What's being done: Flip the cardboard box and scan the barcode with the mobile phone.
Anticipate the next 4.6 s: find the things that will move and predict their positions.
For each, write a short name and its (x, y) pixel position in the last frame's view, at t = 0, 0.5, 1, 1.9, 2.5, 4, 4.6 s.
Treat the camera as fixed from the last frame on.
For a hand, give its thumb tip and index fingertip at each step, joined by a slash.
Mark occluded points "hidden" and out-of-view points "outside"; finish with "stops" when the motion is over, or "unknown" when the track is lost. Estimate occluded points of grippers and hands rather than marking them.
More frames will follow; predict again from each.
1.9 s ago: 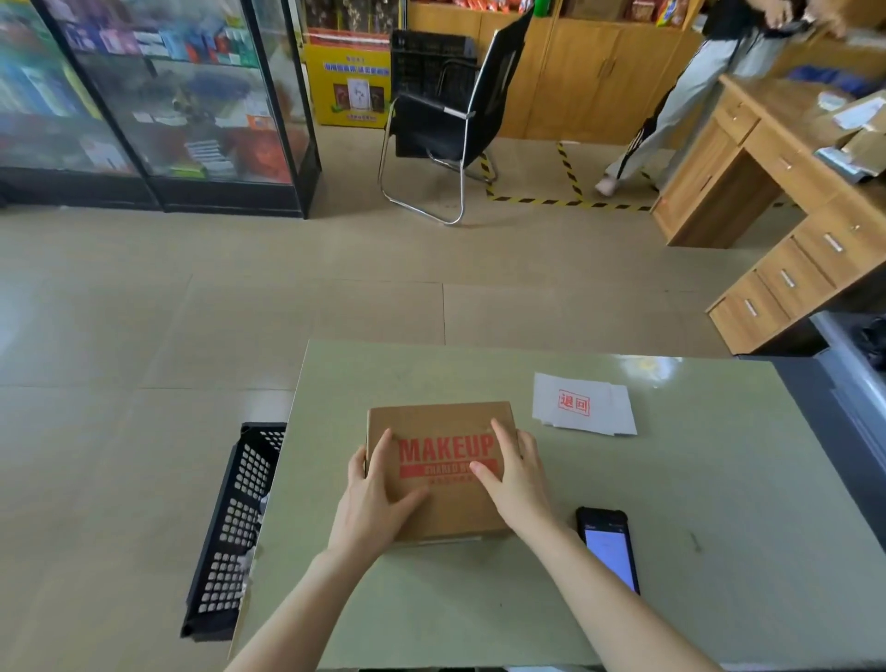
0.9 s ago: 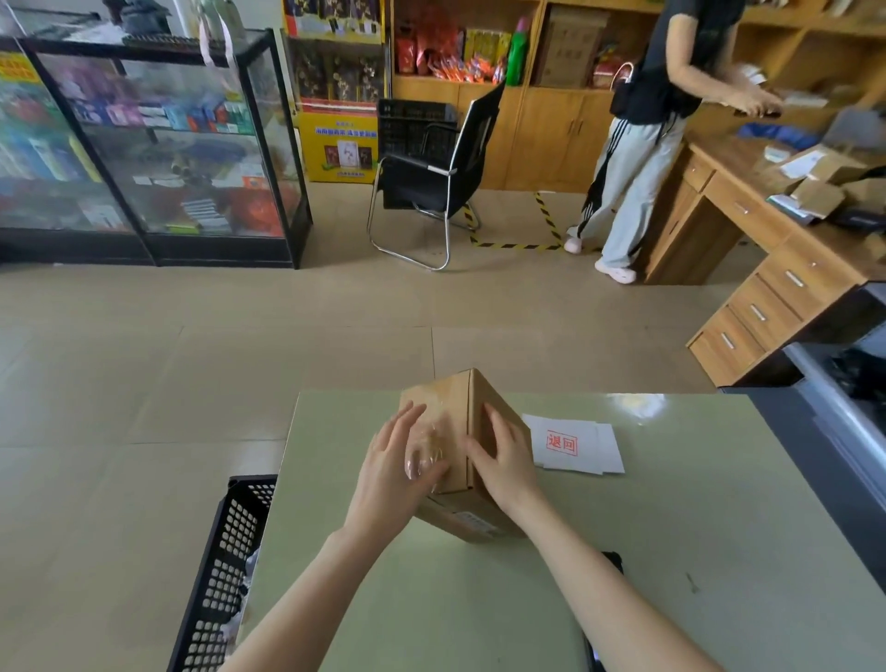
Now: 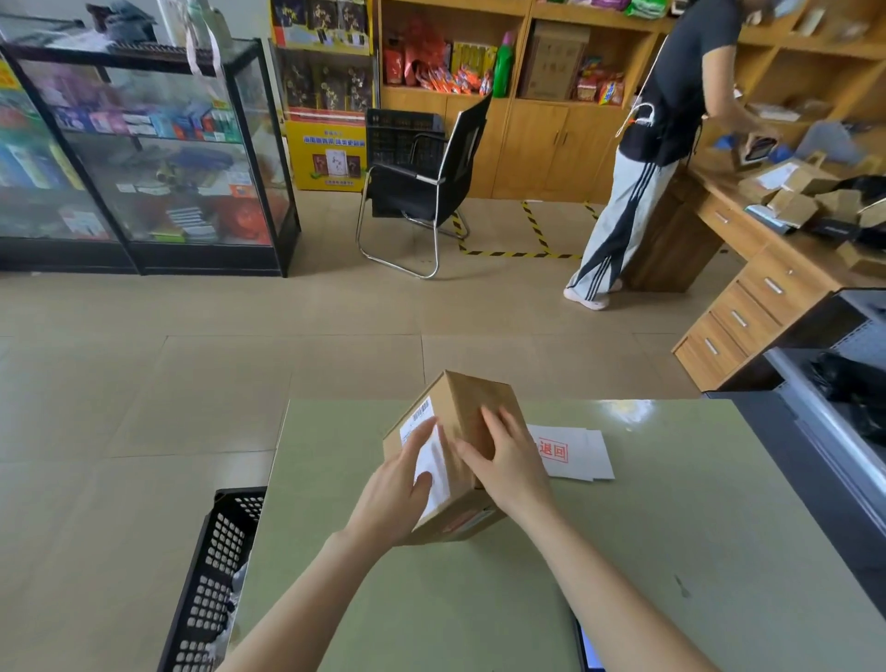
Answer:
brown cardboard box: (457, 457) (455, 476) (443, 491) (436, 493) (446, 495) (449, 525) (447, 521)
black mobile phone: (587, 644) (587, 644) (587, 644) (604, 610) (583, 611) outside outside
left hand: (421, 474)/(434, 418) (431, 507)/(406, 447) (422, 519)/(393, 462) (420, 518)/(403, 456) (411, 509)/(412, 424) (400, 627)/(413, 533) (400, 609)/(408, 530)
right hand: (457, 435)/(484, 403) (519, 466)/(520, 440) (484, 493)/(513, 459) (572, 647)/(617, 614) (569, 655)/(614, 625) outside outside

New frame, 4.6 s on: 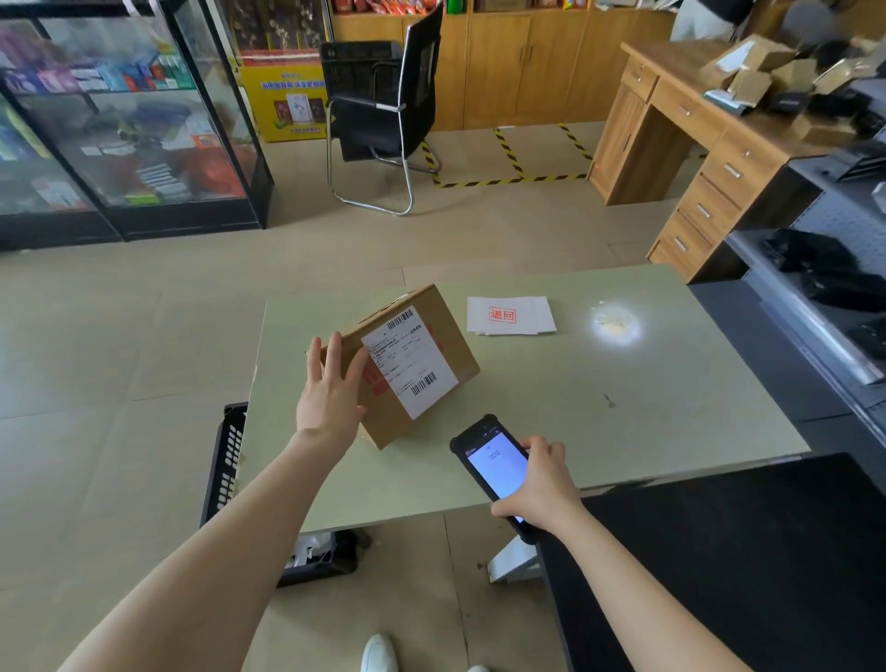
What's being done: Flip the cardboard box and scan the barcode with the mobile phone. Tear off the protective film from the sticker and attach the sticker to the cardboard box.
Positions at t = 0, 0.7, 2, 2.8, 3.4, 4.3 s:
black mobile phone: (500, 471) (525, 417) (540, 386) stops
white sticker with red stamp: (505, 316) (505, 316) (505, 316) (502, 315) (485, 269) (386, 235)
left hand: (359, 405)/(358, 346) (370, 366)/(347, 296) (422, 280)/(409, 264) (473, 308)/(469, 290) (454, 258)/(449, 247) (372, 259)/(377, 247)
right hand: (495, 510)/(522, 450) (515, 448)/(549, 419) (536, 344)/(547, 342) (521, 331)/(535, 320) (518, 283)/(521, 280) (372, 244)/(373, 252)

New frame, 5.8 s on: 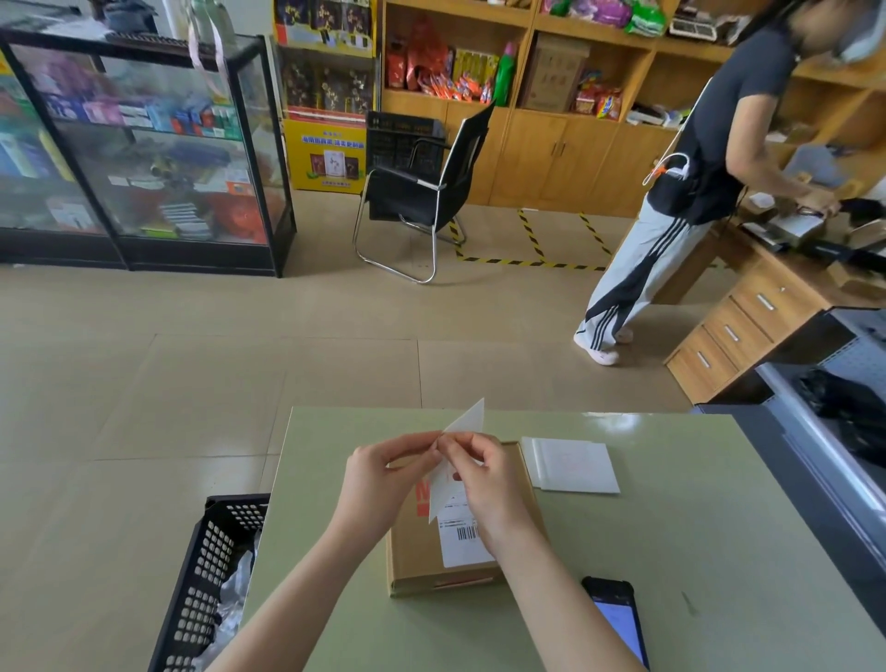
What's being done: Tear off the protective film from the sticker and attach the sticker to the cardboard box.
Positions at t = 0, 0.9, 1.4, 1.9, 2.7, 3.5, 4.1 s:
white sticker with red stamp: (457, 450) (498, 434) (494, 436) (489, 430) (499, 419) (463, 415) (472, 437)
translucent backing film: hidden hidden hidden (512, 436) (553, 447) (580, 535) (577, 554)
left hand: (437, 450)/(446, 438) (487, 436)/(501, 427) (465, 426)/(482, 416) (473, 425)/(488, 398) (441, 410)/(449, 378) (432, 416)/(449, 383) (460, 426)/(461, 388)
right hand: (440, 438)/(433, 443) (482, 428)/(474, 429) (488, 433)/(485, 438) (499, 415)/(499, 419) (581, 464)/(580, 466) (601, 533)/(588, 515) (511, 422)/(501, 409)

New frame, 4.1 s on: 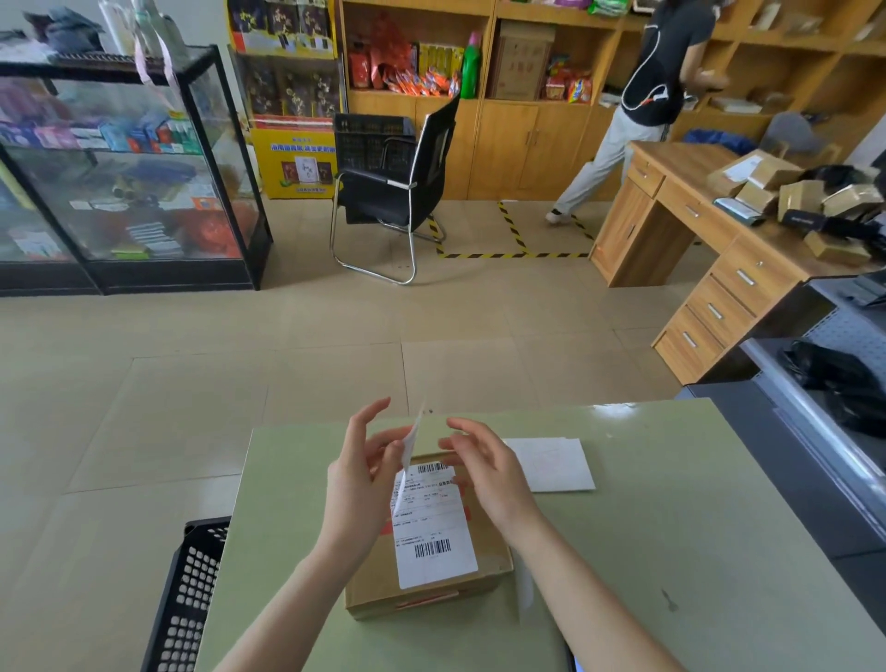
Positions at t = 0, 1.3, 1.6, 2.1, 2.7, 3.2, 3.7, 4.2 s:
brown cardboard box: (428, 540) (428, 536) (428, 541) (383, 495) (409, 509) (414, 534) (405, 534) (405, 534)
white sticker with red stamp: (410, 454) (456, 457) (460, 481) (447, 472) (501, 435) (439, 456) (406, 482) (407, 499)
left hand: (398, 443)/(394, 403) (394, 541)/(335, 498) (391, 552)/(348, 507) (354, 495)/(322, 444) (408, 539)/(411, 462) (380, 581)/(408, 502) (340, 482)/(340, 500) (356, 495)/(339, 513)
right hand: (452, 434)/(444, 420) (505, 461)/(497, 445) (505, 490)/(496, 473) (475, 496)/(460, 479) (526, 455)/(531, 439) (477, 461)/(477, 442) (452, 477)/(454, 462) (438, 492)/(458, 478)

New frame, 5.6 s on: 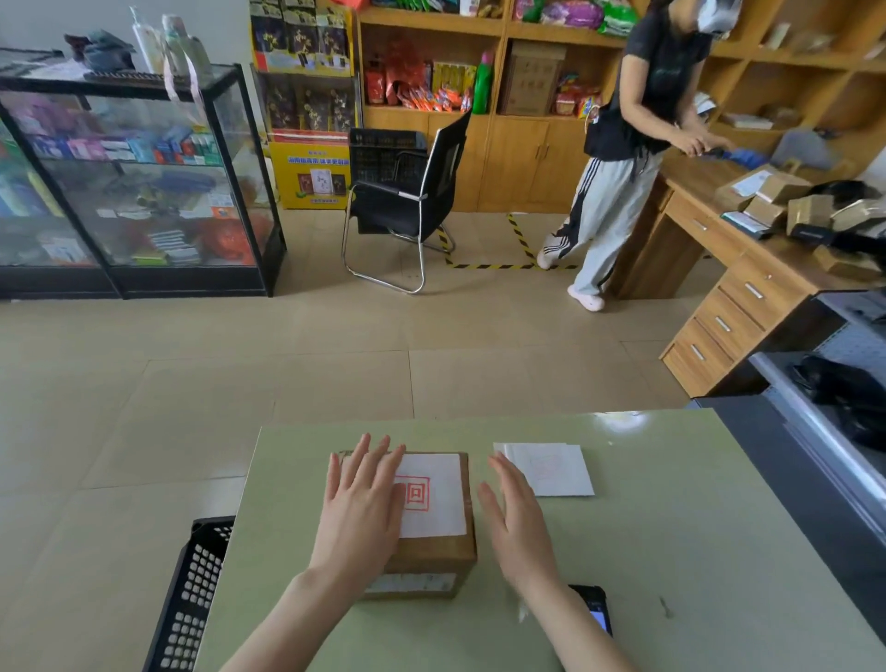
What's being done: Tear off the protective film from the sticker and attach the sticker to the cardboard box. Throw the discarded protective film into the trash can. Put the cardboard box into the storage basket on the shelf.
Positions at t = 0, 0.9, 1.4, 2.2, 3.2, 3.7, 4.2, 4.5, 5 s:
translucent backing film: (523, 610) (544, 545) (580, 561) outside outside outside hidden hidden hidden
left hand: (398, 482)/(401, 445) (517, 564)/(502, 533) (543, 582)/(549, 550) outside outside outside outside outside (218, 569)/(226, 557)
right hand: (479, 483)/(487, 452) (529, 565)/(531, 551) (555, 576)/(546, 564) outside outside (144, 650)/(153, 632) (139, 622)/(171, 612) (152, 622)/(148, 625) (279, 526)/(275, 510)

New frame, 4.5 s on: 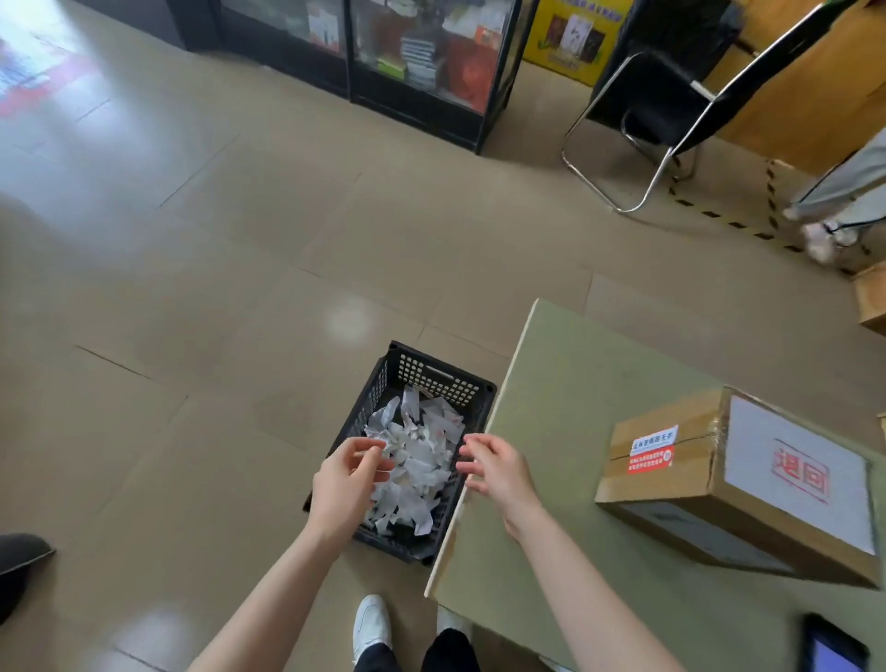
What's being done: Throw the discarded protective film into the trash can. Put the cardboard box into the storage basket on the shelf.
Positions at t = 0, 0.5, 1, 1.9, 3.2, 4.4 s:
brown cardboard box: (741, 485) (741, 485) (739, 489) outside hidden hidden
left hand: (373, 449)/(387, 447) (633, 455)/(635, 445) (767, 483)/(723, 421) outside unknown
right hand: (470, 439)/(463, 439) (771, 464)/(757, 441) (860, 511)/(883, 468) outside unknown

